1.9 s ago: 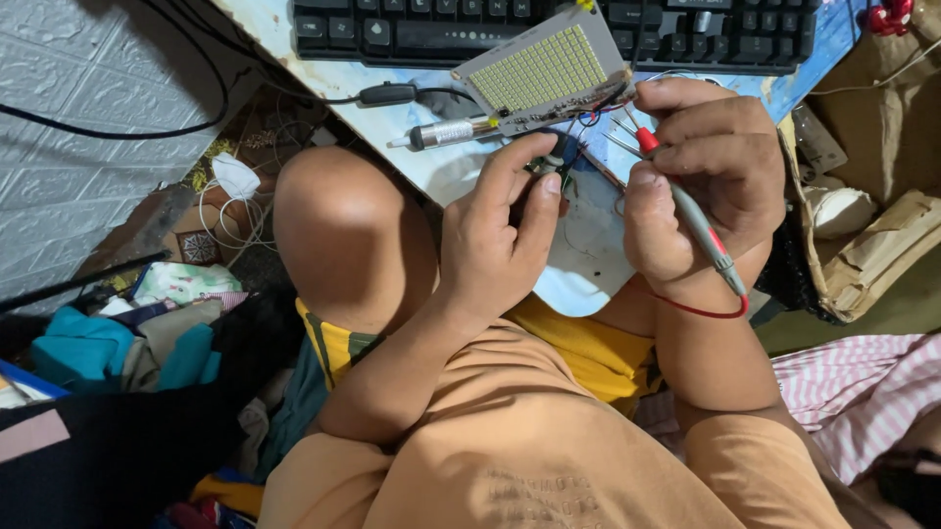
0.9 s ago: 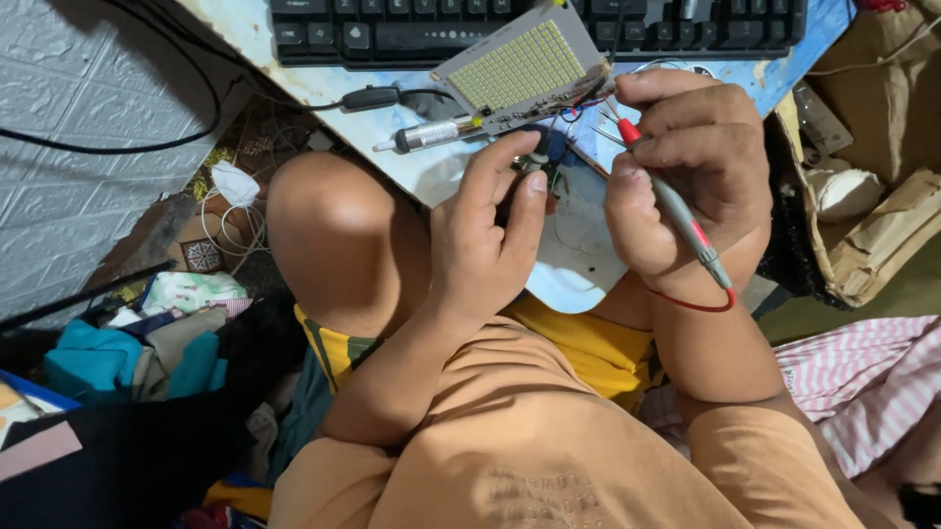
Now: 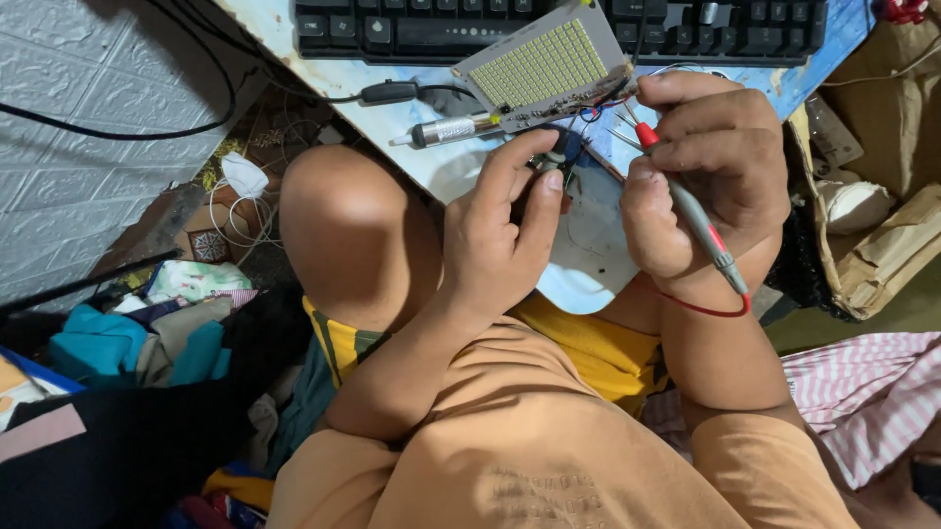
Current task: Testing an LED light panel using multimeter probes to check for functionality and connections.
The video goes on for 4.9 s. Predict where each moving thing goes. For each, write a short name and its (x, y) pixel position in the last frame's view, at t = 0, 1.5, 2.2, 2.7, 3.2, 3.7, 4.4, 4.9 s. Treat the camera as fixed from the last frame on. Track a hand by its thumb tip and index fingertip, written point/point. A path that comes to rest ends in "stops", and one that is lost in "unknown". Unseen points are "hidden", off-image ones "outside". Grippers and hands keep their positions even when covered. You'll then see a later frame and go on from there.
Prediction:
red and grey multimeter probe: (695, 213) (675, 213) (676, 213) (677, 216) (676, 212) (677, 213) (685, 216) (687, 211)
black and grey multimeter probe: (538, 165) (541, 164) (539, 165) (512, 209) (455, 201) (461, 197) (531, 225) (526, 215)
left hand: (550, 178)/(552, 138) (552, 178)/(553, 137) (545, 180)/(543, 144) (495, 196)/(527, 156) (487, 198)/(495, 151) (503, 172)/(496, 148) (572, 201)/(580, 171) (567, 191)/(574, 158)
right hand: (647, 168)/(655, 157) (627, 169)/(631, 159) (627, 176)/(628, 159) (628, 174)/(632, 164) (629, 163)/(630, 158) (628, 167)/(629, 160) (636, 172)/(646, 159) (642, 166)/(651, 157)

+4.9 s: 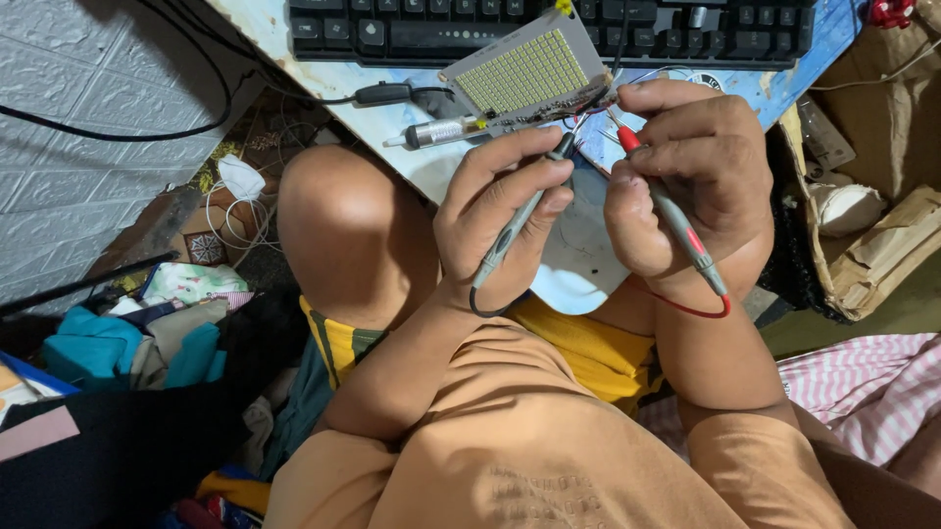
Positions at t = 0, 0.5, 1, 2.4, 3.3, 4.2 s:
red and grey multimeter probe: (675, 216) (677, 216) (678, 218) (646, 242) (545, 246) (525, 224)
black and grey multimeter probe: (518, 219) (518, 219) (520, 218) (575, 192) (612, 226) (819, 208)
left hand: (558, 196)/(564, 164) (561, 193)/(565, 162) (560, 193)/(565, 165) (539, 249)/(591, 196) (552, 252)/(582, 253) (509, 242)/(557, 201)
right hand: (630, 172)/(639, 163) (630, 167)/(643, 160) (628, 172)/(640, 158) (613, 283)/(618, 251) (612, 239)/(579, 233) (818, 165)/(844, 159)

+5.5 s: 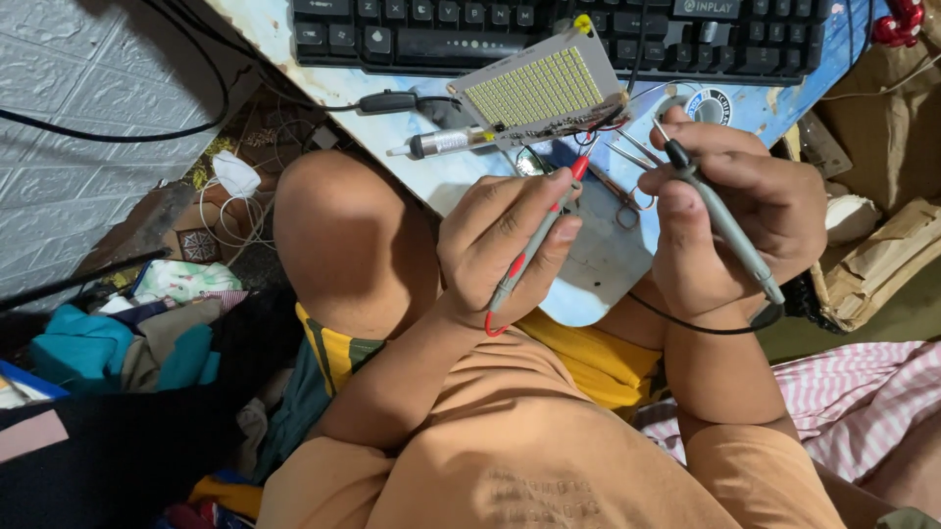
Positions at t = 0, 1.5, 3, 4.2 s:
black and grey multimeter probe: (726, 223) (701, 227) stops
right hand: (689, 189)/(709, 174) (647, 178)/(686, 185) stops

